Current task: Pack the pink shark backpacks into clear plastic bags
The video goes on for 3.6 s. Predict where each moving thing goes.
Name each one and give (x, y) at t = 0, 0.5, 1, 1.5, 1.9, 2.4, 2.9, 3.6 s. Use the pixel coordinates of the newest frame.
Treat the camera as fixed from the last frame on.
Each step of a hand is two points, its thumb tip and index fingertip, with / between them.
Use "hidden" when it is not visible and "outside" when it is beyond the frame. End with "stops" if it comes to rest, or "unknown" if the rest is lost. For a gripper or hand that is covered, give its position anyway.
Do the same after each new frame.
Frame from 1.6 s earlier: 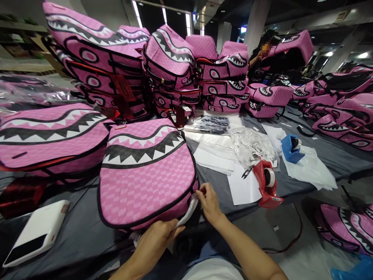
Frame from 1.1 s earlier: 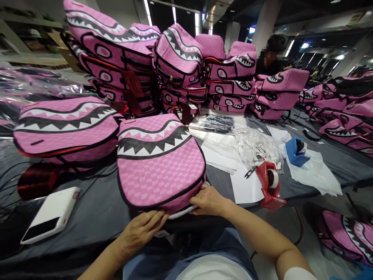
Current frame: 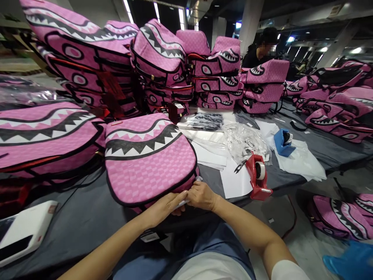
white handle wrapping sheet: (184, 202) (196, 191) (195, 191) (192, 194) (196, 191) (195, 192) (197, 190) (79, 261)
left hand: (189, 192)/(186, 212) (189, 199)/(193, 198) (192, 199)/(193, 195) (194, 211)/(192, 195) (193, 202)/(192, 197) (192, 200)/(192, 198) (188, 202)/(191, 194) (158, 219)/(179, 210)
right hand: (181, 200)/(181, 199) (270, 186)/(268, 186) (270, 189)/(270, 195) (202, 206)/(203, 210) (191, 202)/(192, 207) (186, 199)/(187, 199) (190, 208)/(190, 207) (200, 203)/(192, 197)

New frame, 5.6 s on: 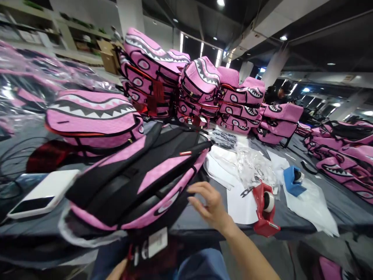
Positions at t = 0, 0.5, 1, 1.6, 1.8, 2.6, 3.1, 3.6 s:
pink shark backpack: (140, 179) (143, 178) (147, 176) stops
small frosted plastic pouch: (241, 205) (239, 209) (236, 208) (203, 241) (198, 243) (190, 235) (187, 237) (169, 239)
right hand: (189, 200)/(186, 194) (234, 211)/(236, 213) (230, 212)/(231, 218) (210, 215)/(213, 217) (202, 216)/(204, 223) (180, 219)/(194, 218) (170, 219)/(175, 224) (163, 223)/(160, 226)

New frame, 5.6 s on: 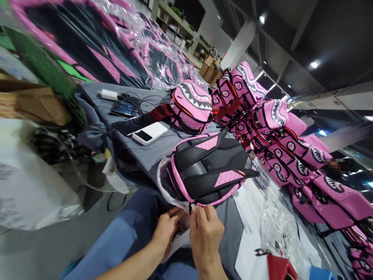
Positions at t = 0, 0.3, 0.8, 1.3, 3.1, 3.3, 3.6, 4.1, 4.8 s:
small frosted plastic pouch: (182, 237) (176, 235) (180, 230) (179, 236) hidden hidden hidden (188, 247) (185, 249)
right hand: (198, 208)/(193, 212) (186, 214)/(182, 214) (189, 223)/(187, 213) (192, 210)/(187, 216) outside outside outside (220, 254)/(212, 260) (194, 216)/(192, 220)

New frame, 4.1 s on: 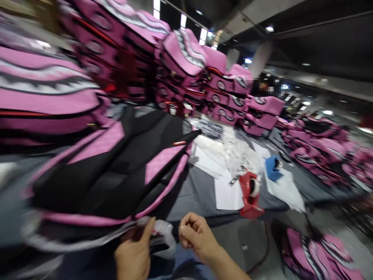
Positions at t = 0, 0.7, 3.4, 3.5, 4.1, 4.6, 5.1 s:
pink shark backpack: (117, 167) (117, 167) (149, 162) (147, 161) (146, 165) (152, 156) (141, 150)
small frosted plastic pouch: (163, 238) (155, 247) hidden hidden hidden hidden hidden
left hand: (152, 218)/(146, 224) (146, 223)/(147, 225) (66, 140)/(71, 149) (59, 139)/(68, 149) (74, 86)/(66, 90) (143, 124)/(136, 123) (181, 142)/(190, 140)
right hand: (182, 225)/(184, 230) (151, 215)/(150, 220) (83, 157)/(99, 158) (86, 154)/(101, 157) (106, 133)/(109, 134) (181, 143)/(183, 146) (180, 139)/(181, 136)

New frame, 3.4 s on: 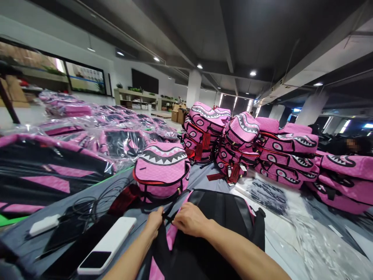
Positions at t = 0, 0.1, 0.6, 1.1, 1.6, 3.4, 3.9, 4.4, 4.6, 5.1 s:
pink shark backpack: (210, 237) (209, 237) (215, 258) (218, 241) (211, 230) (216, 247) (213, 240) outside (207, 279) (206, 268)
left hand: (166, 200)/(165, 207) (163, 199)/(164, 208) (190, 182)/(183, 179) (212, 194)/(208, 192) (243, 219)/(252, 218) (199, 239)/(196, 245) (209, 201)/(206, 192) (201, 238)/(201, 221) (206, 223)/(201, 214) (227, 243)/(222, 220)
right hand: (172, 224)/(179, 227) (174, 222)/(181, 226) (191, 206)/(192, 207) (246, 227)/(247, 229) (244, 219)/(245, 214) (229, 203)/(233, 191) (224, 211)/(228, 199) (224, 240)/(226, 224) (219, 223)/(222, 212) (220, 211)/(222, 206)

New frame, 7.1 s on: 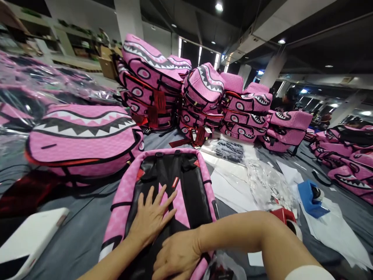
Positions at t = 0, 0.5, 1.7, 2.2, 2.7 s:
pink shark backpack: (163, 214) (174, 218) (176, 192) (177, 190) (166, 224)
large clear plastic bag: (229, 152) (229, 152) (228, 153) (231, 152) (201, 187)
left hand: (173, 208)/(177, 192) (177, 231)/(182, 211) (184, 199)/(186, 184) (187, 195)/(188, 181) (172, 213)/(178, 208)
right hand: outside (170, 248)/(169, 240) (216, 156)/(218, 157) (222, 137)/(221, 141) (180, 210)/(184, 211)

